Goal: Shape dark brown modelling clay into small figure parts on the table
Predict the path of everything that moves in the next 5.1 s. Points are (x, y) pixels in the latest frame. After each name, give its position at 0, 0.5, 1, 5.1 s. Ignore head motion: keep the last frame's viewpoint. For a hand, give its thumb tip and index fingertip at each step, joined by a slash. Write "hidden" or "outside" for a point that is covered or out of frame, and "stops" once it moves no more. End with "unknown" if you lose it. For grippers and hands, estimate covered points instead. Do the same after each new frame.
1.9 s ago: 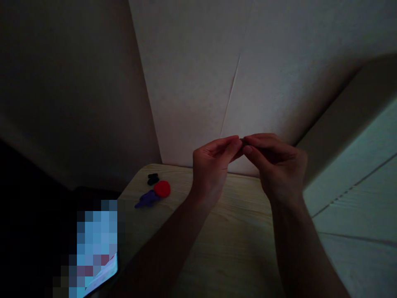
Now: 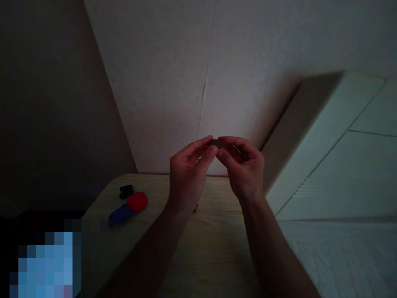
left hand: (217, 147)/(212, 134) (215, 148)/(212, 136) (219, 151)/(217, 139) (188, 139)/(219, 138)
right hand: (216, 151)/(222, 140) (219, 149)/(220, 141) (220, 149)/(223, 145) (195, 191)/(190, 138)

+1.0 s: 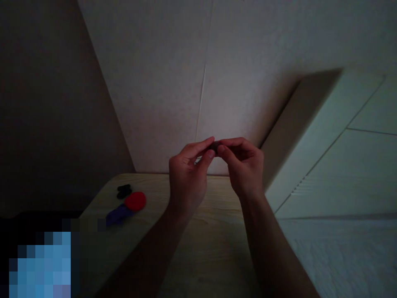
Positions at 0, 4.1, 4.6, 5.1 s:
left hand: (216, 150)/(214, 137) (185, 138)/(216, 137) (216, 148)/(232, 156) (219, 152)/(228, 138)
right hand: (218, 148)/(221, 143) (192, 191)/(187, 136) (214, 173)/(204, 128) (223, 179)/(199, 138)

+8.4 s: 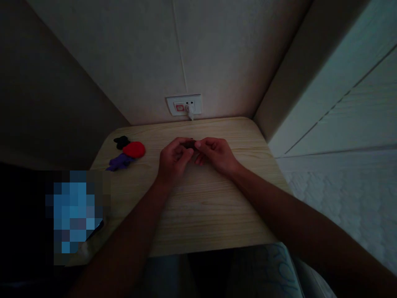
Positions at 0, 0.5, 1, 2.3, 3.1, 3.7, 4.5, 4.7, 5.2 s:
dark brown clay ball: (193, 145) (194, 145) (198, 148) (204, 156) (206, 148) (202, 157) (204, 153) (205, 152) (206, 149)
right hand: (194, 144)/(194, 150) (192, 145)/(192, 151) (189, 156)/(198, 148) (197, 140)/(201, 155) (192, 147)/(199, 152) (196, 148)/(193, 155) (198, 139)/(209, 162) (193, 145)/(199, 160) (196, 147)/(201, 152)

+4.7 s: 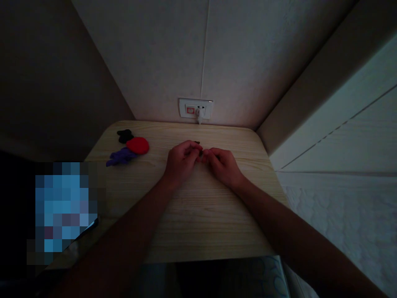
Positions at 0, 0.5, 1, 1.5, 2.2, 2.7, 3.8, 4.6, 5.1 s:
dark brown clay ball: (213, 157) (214, 154) (217, 157) (221, 161) (217, 158) (219, 163) (216, 161) (213, 161) (212, 163)
right hand: (204, 149)/(205, 165) (205, 151)/(208, 157) (209, 146)/(212, 169) (212, 143)/(226, 163) (212, 141)/(211, 157) (208, 146)/(220, 160) (212, 143)/(218, 166) (208, 141)/(212, 158) (207, 142)/(208, 162)

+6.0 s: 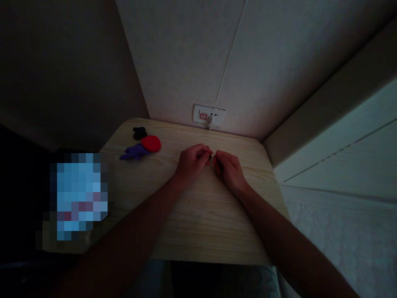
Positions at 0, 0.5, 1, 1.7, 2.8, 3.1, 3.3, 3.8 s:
dark brown clay ball: (218, 166) hidden hidden hidden hidden (219, 154) (222, 159) (217, 151)
left hand: (209, 153)/(212, 154) (209, 153)/(211, 154) (209, 153)/(211, 154) (209, 153)/(212, 154) (210, 153)/(212, 155) (212, 151)/(212, 155) (219, 156)/(216, 155) (218, 148)/(217, 151)
right hand: (216, 149)/(215, 163) (216, 151)/(216, 164) (215, 152)/(213, 160) (218, 149)/(225, 170) (224, 147)/(222, 165) (214, 158)/(215, 148) (209, 160)/(216, 154) (219, 155)/(217, 147)

